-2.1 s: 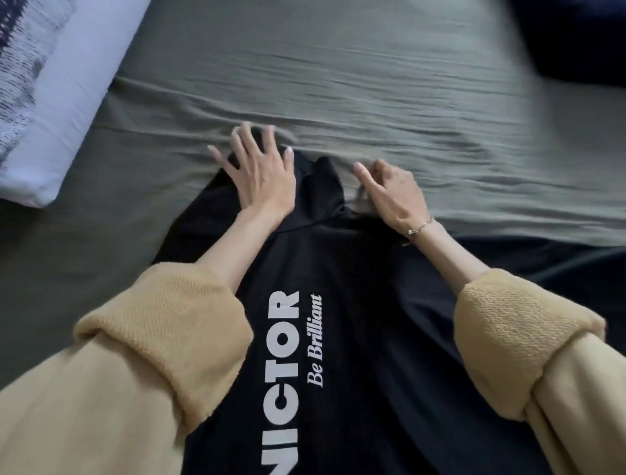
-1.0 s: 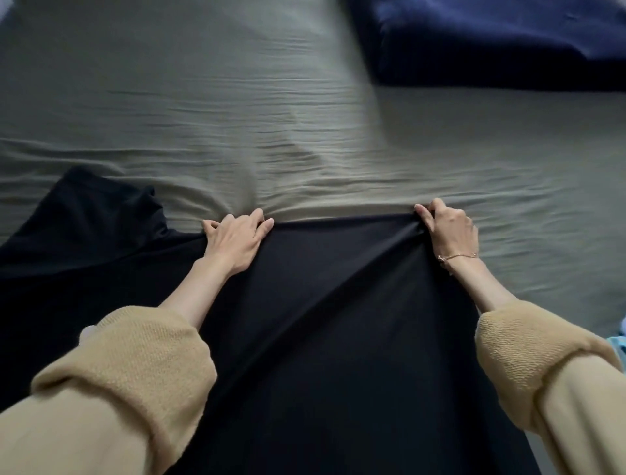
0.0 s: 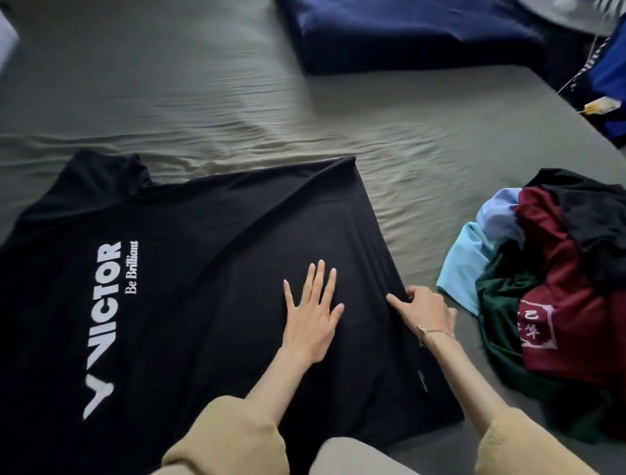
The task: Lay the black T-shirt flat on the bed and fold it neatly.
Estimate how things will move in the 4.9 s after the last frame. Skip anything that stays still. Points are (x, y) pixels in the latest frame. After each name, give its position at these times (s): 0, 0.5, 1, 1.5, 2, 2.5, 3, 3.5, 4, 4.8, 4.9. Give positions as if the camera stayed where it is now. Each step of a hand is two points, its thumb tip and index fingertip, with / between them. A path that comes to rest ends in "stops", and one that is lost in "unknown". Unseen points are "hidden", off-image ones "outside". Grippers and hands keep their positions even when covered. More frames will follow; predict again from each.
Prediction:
black Victor T-shirt: (196, 313) (209, 331) (207, 332) (203, 331) (206, 332) (206, 330) (203, 339) (187, 346) (177, 353) (174, 352) (181, 347)
left hand: (337, 303)/(326, 272) (395, 373)/(379, 325) (411, 443)/(408, 379) (411, 456)/(416, 406) (374, 460)/(378, 444) outside outside outside outside outside outside
right hand: (392, 291)/(401, 299) (417, 342)/(430, 354) (424, 399)/(437, 396) (458, 432)/(461, 419) (455, 423)/(461, 390) outside/(286, 464) outside outside outside outside outside

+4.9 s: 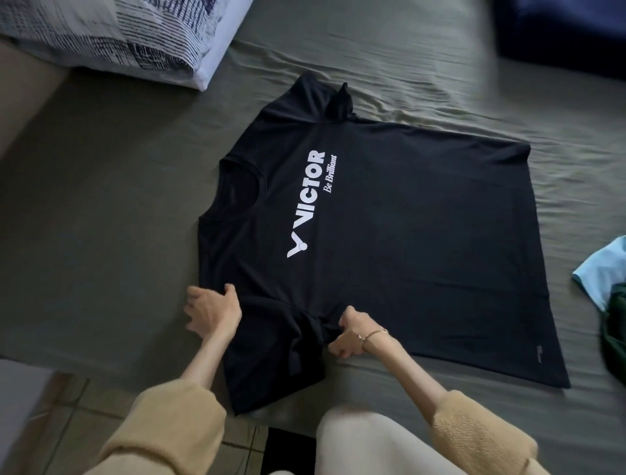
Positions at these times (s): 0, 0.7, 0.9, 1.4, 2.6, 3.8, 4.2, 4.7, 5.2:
black Victor T-shirt: (370, 230) (376, 236) (374, 237) (376, 246) (383, 212) (382, 215) (376, 219) (359, 219) (342, 191)
left hand: (226, 285)/(197, 294) (317, 322)/(308, 297) (371, 338)/(368, 319) (386, 342)/(390, 329) (374, 227)/(383, 220) (325, 228)/(332, 217) (243, 262)/(264, 237) (230, 238)/(250, 242) (224, 204)/(221, 198)
right hand: (334, 346)/(340, 328) (466, 358)/(459, 337) (474, 392)/(467, 361) (476, 343)/(472, 337) (534, 260)/(540, 254) (395, 268)/(384, 243) (338, 315)/(318, 289) (302, 229)/(289, 208) (288, 154)/(292, 141)

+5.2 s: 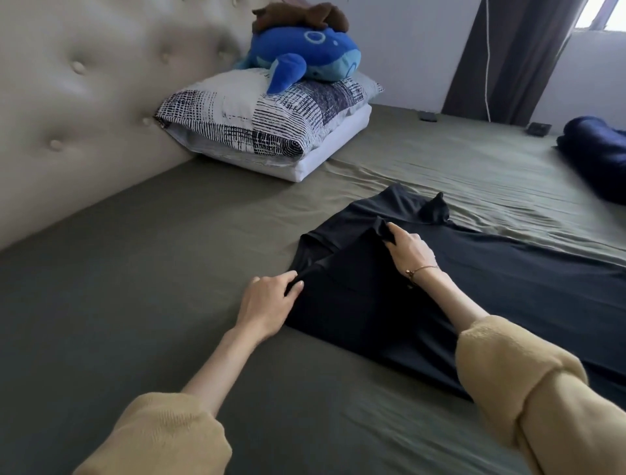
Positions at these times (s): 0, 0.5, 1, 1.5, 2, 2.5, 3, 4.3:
black Victor T-shirt: (455, 289) (453, 291) (456, 297) (472, 302) (478, 306) (479, 306) (471, 306) (500, 326)
left hand: (299, 276)/(294, 272) (303, 273)/(282, 280) (300, 275)/(283, 282) (297, 274)/(283, 283) (337, 286)/(326, 288) (384, 301)/(390, 277) (379, 302)/(375, 272) (363, 358)/(418, 312)
right hand: (383, 237)/(387, 227) (390, 252)/(396, 254) (399, 260)/(394, 249) (405, 341)/(379, 297) (445, 326)/(434, 322) (476, 336)/(453, 328) (481, 334)/(473, 336) outside

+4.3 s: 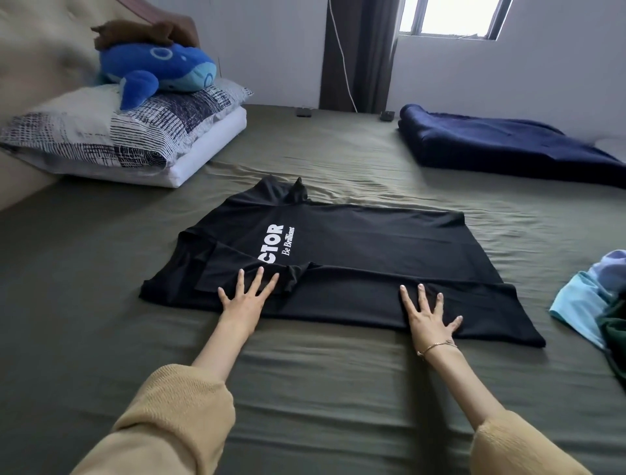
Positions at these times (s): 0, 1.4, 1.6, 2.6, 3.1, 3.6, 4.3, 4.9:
black Victor T-shirt: (328, 264) (321, 354) (321, 357) (343, 366) (344, 363) (331, 343) (326, 341) (327, 357)
left hand: (236, 313)/(273, 269) (203, 430)/(242, 364) (263, 412)/(292, 350) (505, 434)/(497, 418) (541, 456)/(532, 450) (428, 345)/(428, 328) (330, 258)/(333, 232) (337, 312)/(348, 314)
right hand: (421, 347)/(406, 283) (474, 456)/(438, 389) (502, 428)/(489, 381) (595, 446)/(610, 424) (534, 416)/(523, 377) (482, 357)/(464, 330) (446, 269)/(429, 248) (477, 320)/(457, 307)

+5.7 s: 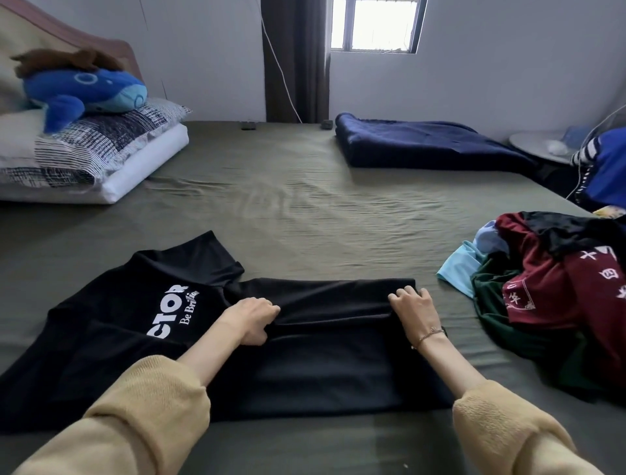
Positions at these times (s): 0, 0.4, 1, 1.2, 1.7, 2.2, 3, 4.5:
black Victor T-shirt: (249, 343) (247, 344) (252, 344) (249, 341) (260, 346) (238, 340) (222, 338) (235, 345)
left hand: (259, 321)/(268, 316) (287, 324)/(288, 328) (332, 318)/(332, 287) (319, 292)/(317, 276) (292, 279)/(285, 270) (209, 267)/(208, 254) (98, 262)/(137, 282) (100, 304)/(88, 308)
right hand: (420, 352)/(400, 328) (398, 322)/(380, 321) (345, 313)/(353, 286) (357, 309)/(367, 282) (360, 306)/(368, 279) (276, 289)/(272, 276) (137, 266)/(136, 264) (131, 302)/(150, 302)

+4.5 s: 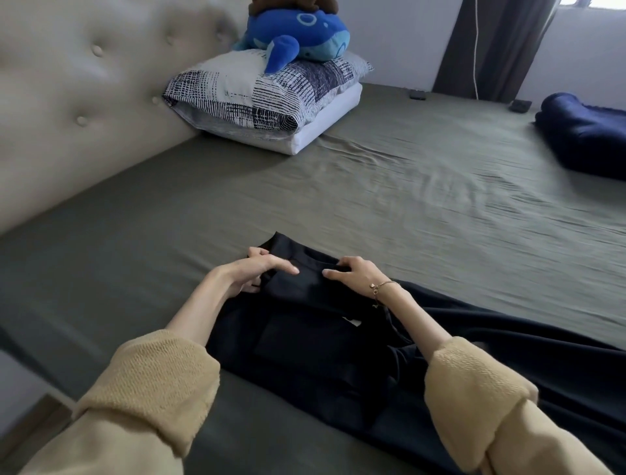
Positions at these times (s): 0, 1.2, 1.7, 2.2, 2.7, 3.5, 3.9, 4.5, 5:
black Victor T-shirt: (411, 357) (446, 382) (447, 386) (446, 381) (443, 383) (445, 386) (437, 382) (444, 381) (402, 372)
left hand: (302, 265)/(277, 259) (435, 356)/(436, 345) (466, 357)/(468, 348) (526, 387)/(529, 378) (513, 346)/(518, 343) (518, 348)/(520, 309) (452, 316)/(444, 282) outside/(598, 365) (456, 327)/(463, 326)
right hand: (322, 270)/(333, 273) (493, 370)/(488, 345) (604, 384)/(578, 365) outside outside (575, 350)/(551, 312) (568, 361)/(578, 330) outside (516, 315)/(507, 315)

